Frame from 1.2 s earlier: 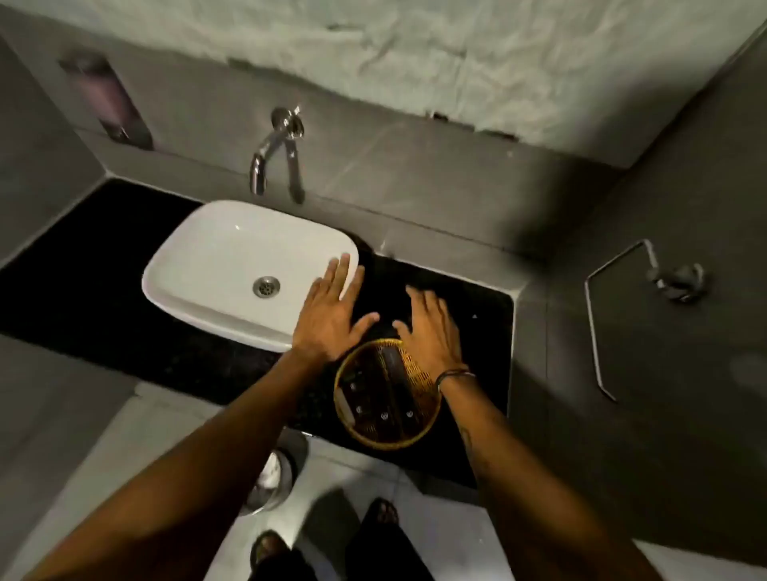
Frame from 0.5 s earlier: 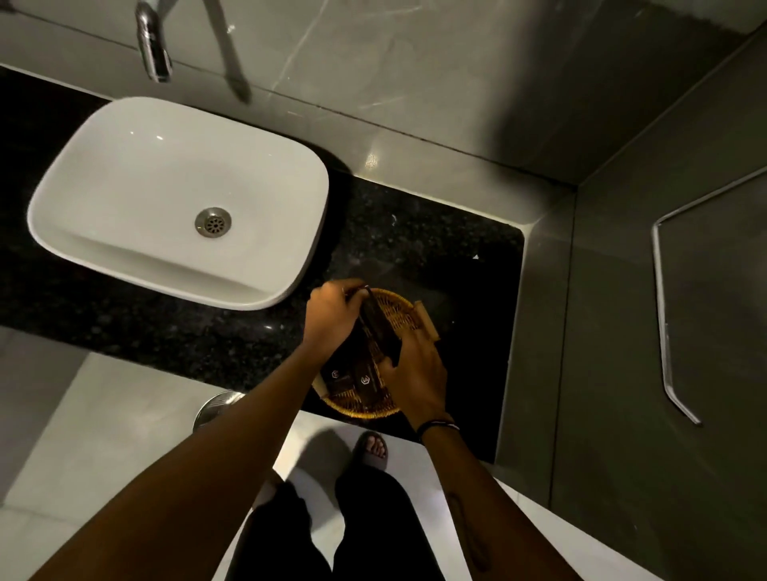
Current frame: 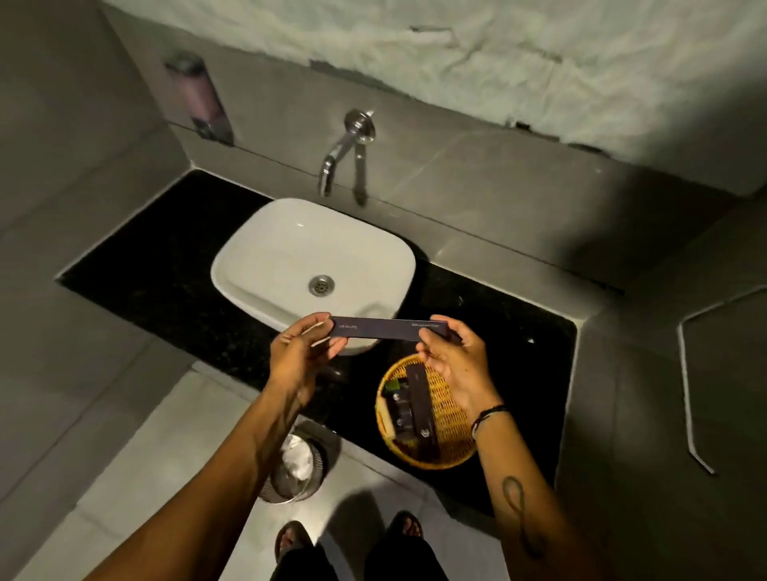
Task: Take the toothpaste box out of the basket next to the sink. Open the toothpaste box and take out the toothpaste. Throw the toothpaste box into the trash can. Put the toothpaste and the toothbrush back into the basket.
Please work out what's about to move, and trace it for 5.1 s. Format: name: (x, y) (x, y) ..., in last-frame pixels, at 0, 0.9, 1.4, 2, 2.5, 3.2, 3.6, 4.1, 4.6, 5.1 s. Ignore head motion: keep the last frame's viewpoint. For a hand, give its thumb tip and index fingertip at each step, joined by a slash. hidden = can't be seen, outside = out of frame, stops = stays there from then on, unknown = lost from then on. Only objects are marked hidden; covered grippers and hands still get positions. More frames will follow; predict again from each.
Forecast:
long dark toothpaste box: (387, 328) (162, 278) (54, 293) (130, 369) (259, 455) hidden hidden hidden hidden hidden
small toothpaste tube with red cap: hidden hidden (149, 361) (36, 522) (202, 540) (226, 508) (221, 452) (352, 397) (362, 399) (358, 419)
white toothbrush: hidden hidden hidden (48, 468) (213, 506) (242, 490) (269, 410) (444, 387) (438, 389) (438, 390)
left hand: (332, 330)/(330, 321) (174, 332)/(180, 310) (141, 341)/(150, 336) (29, 516)/(31, 512) (200, 536)/(201, 535) (226, 502)/(224, 498) (215, 452)/(220, 445) (357, 395)/(356, 385) (366, 392)/(369, 391) (348, 411)/(370, 411)
right hand: (422, 334)/(429, 322) (200, 238)/(206, 223) (145, 236)/(153, 213) (178, 389)/(183, 385) (270, 477)/(271, 464) (249, 489)/(247, 487) (299, 419)/(288, 421) (445, 388)/(442, 387) (441, 393)/(442, 389) (440, 394)/(442, 390)

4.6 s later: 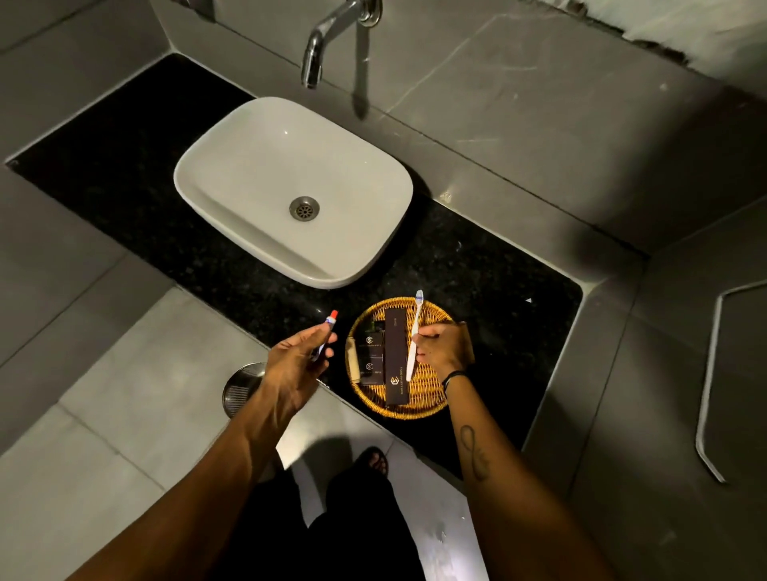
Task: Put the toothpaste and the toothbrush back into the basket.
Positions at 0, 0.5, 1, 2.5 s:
small toothpaste tube with red cap: (324, 335) (318, 356) (325, 359) (428, 344)
left hand: (328, 328)/(333, 328) (307, 346)/(332, 349) (321, 350)/(332, 348) (332, 337)/(340, 337)
right hand: (417, 340)/(420, 336) (416, 341)/(419, 337) (420, 333)/(418, 331) (434, 350)/(438, 347)

